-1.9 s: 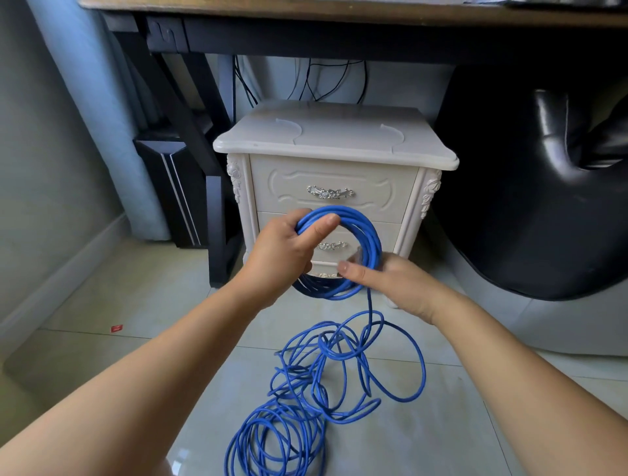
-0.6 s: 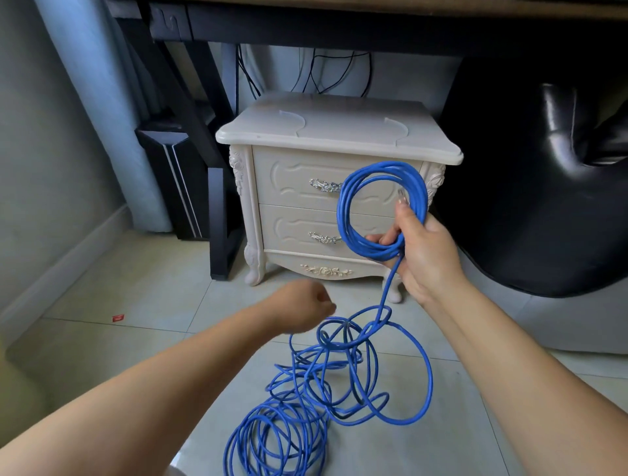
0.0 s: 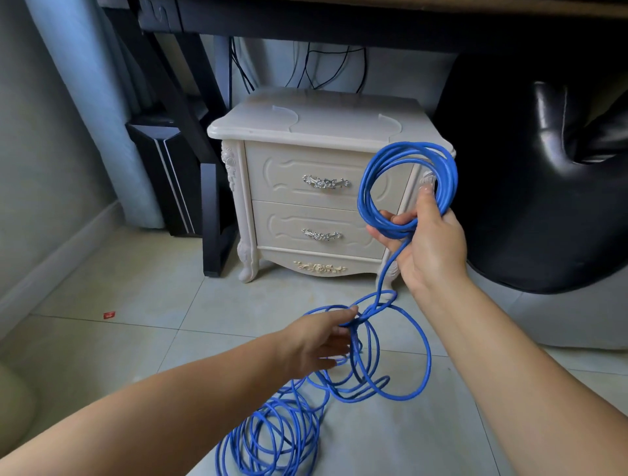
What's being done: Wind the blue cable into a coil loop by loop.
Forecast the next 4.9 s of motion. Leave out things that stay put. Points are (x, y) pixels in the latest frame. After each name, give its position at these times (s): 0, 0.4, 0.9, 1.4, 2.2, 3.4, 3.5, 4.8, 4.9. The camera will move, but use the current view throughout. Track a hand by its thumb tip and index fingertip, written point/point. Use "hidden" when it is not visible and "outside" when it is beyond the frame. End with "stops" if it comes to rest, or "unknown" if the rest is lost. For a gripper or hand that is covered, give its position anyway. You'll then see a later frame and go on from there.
blue cable: (398, 231) (410, 231) (386, 261) (353, 305) (330, 325) (294, 267) (297, 266) (311, 278) (307, 275)
left hand: (359, 311)/(359, 338) (335, 319)/(342, 297) (315, 262)/(314, 273) (282, 245)/(314, 232) (331, 262)/(331, 263) (271, 202)/(280, 200) (271, 202)/(282, 202) (303, 198)/(299, 217) (290, 195)/(289, 214)
right hand: (424, 186)/(405, 204) (434, 180)/(422, 205) (406, 201)/(406, 230) (363, 246)/(366, 260) (334, 274)/(328, 278) (308, 248)/(320, 233) (314, 237)/(322, 224) (317, 244)/(319, 238) (312, 242)/(315, 240)

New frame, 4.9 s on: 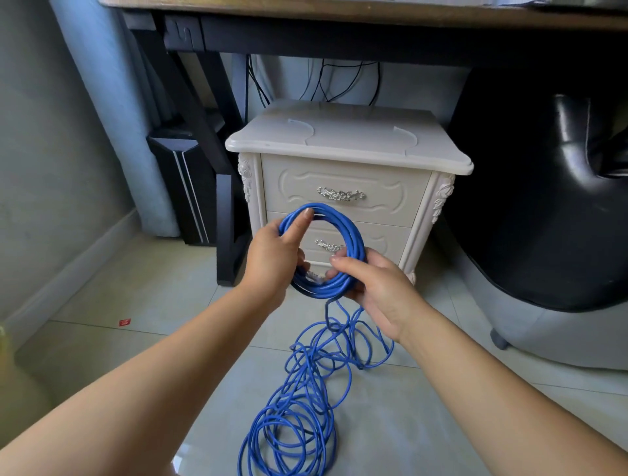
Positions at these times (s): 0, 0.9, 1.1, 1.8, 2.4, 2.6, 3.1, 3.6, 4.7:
blue cable: (325, 291) (336, 311) (328, 296) (342, 289) (338, 332) (335, 332) (321, 287) (344, 289) (333, 313)
left hand: (309, 209)/(308, 229) (350, 228)/(327, 252) (323, 207)/(317, 234) (323, 210)/(324, 240) (364, 268)/(353, 269) (361, 263)/(340, 267) (311, 204)/(311, 221) (324, 213)/(326, 240) (342, 234)/(333, 251)
right hand: (331, 257)/(333, 255) (342, 246)/(353, 253) (358, 226)/(346, 267) (350, 247)/(353, 237) (347, 271)/(330, 215) (343, 269)/(330, 210) (333, 267)/(342, 273) (361, 242)/(364, 245) (366, 265)/(344, 286)

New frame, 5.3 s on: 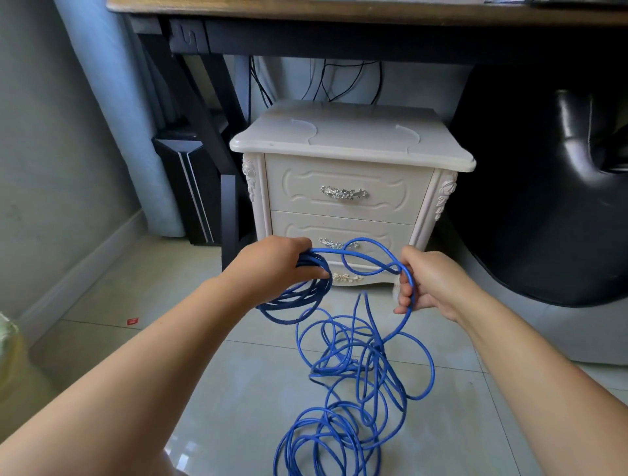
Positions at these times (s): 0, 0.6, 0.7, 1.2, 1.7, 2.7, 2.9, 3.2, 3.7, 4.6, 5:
blue cable: (299, 297) (314, 319) (314, 318) (326, 313) (327, 315) (353, 327) (349, 317) (351, 295) (357, 287) (351, 285) (364, 286)
left hand: (328, 267)/(300, 263) (340, 295)/(314, 282) (340, 295)/(314, 283) (344, 284)/(331, 273) (360, 277)/(343, 279) (382, 272)/(367, 242) (365, 250)/(345, 255) (343, 216)/(335, 239) (337, 213)/(345, 233) (338, 213)/(328, 232) (345, 216)/(350, 250)
right hand: (401, 264)/(400, 280) (374, 264)/(386, 282) (374, 263)/(369, 280) (338, 292)/(330, 263) (352, 283)/(344, 249) (374, 265)/(378, 265) (361, 262)/(381, 262) (357, 246)/(360, 241) (370, 246)/(371, 240) (354, 254)/(359, 250) (384, 243)/(384, 235)

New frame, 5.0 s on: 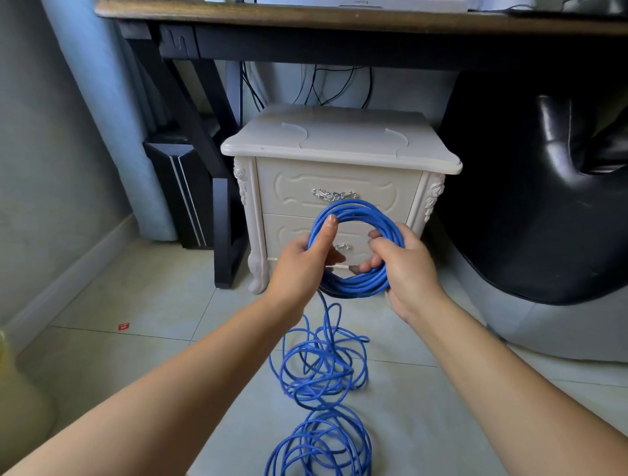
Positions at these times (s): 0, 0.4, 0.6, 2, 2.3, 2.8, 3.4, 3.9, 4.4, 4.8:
blue cable: (353, 287) (350, 314) (350, 314) (341, 292) (340, 286) (347, 323) (363, 287) (401, 263) (390, 267) (382, 280)
left hand: (333, 218)/(338, 252) (362, 258)/(353, 245) (354, 244)/(341, 258) (331, 215)/(325, 239) (322, 211)/(321, 243) (361, 251)/(337, 262) (344, 215)/(337, 227) (347, 341)/(366, 316) (347, 257)/(358, 240) (362, 243)/(355, 208)
right hand: (373, 244)/(372, 237) (356, 259)/(351, 248) (353, 248)/(360, 229) (346, 256)/(349, 247) (351, 250)/(360, 241) (357, 259)/(352, 252) (375, 231)/(379, 236) (422, 227)/(427, 229) (407, 225)/(407, 225) (398, 235)/(399, 236)

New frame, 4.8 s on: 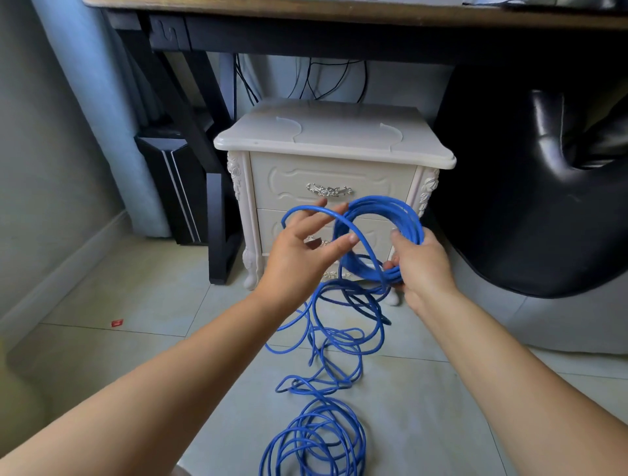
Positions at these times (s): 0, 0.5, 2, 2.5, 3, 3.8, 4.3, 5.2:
blue cable: (375, 274) (333, 312) (386, 252) (382, 263) (380, 269) (341, 304) (328, 313) (303, 271)
left hand: (355, 237)/(348, 201) (339, 244)/(331, 257) (332, 283)/(325, 255) (316, 254)/(317, 229) (309, 243)/(312, 262) (328, 249)/(352, 243) (339, 265)/(335, 221) (286, 205)/(275, 225)
right hand: (392, 229)/(392, 230) (344, 245)/(329, 261) (377, 213)/(379, 208) (394, 225)/(395, 221) (391, 227)/(393, 223) (365, 250)/(362, 249) (338, 258)/(328, 234) (393, 266)/(387, 265)

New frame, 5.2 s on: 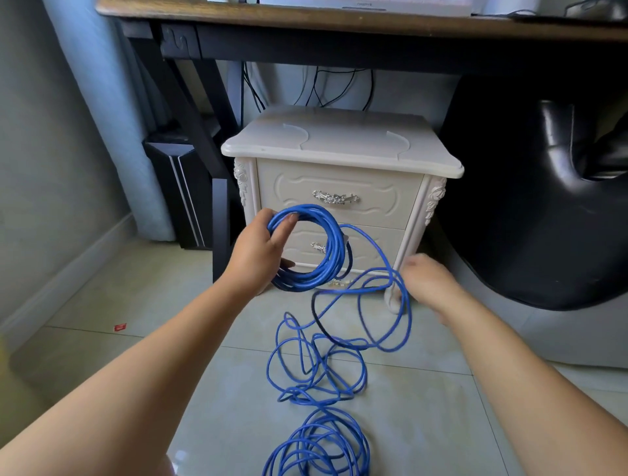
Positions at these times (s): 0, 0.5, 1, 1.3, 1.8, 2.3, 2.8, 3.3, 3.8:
blue cable: (309, 281) (321, 283) (344, 320) (359, 326) (341, 288) (342, 268) (341, 293) (333, 260) (345, 254)
left hand: (293, 213)/(282, 234) (307, 210)/(300, 229) (364, 260)/(352, 220) (387, 257)/(368, 250) (324, 198)/(328, 223) (323, 198)/(332, 215) (362, 236)/(343, 244) (326, 197)/(325, 211) (319, 175)/(330, 200)
right hand: (400, 276)/(394, 275) (326, 262)/(331, 255) (357, 264)/(352, 263) (365, 262)/(370, 242) (348, 251)/(355, 250) (356, 234)/(356, 227) (350, 252)/(353, 248) (334, 231)/(340, 220) (352, 233)/(357, 224)

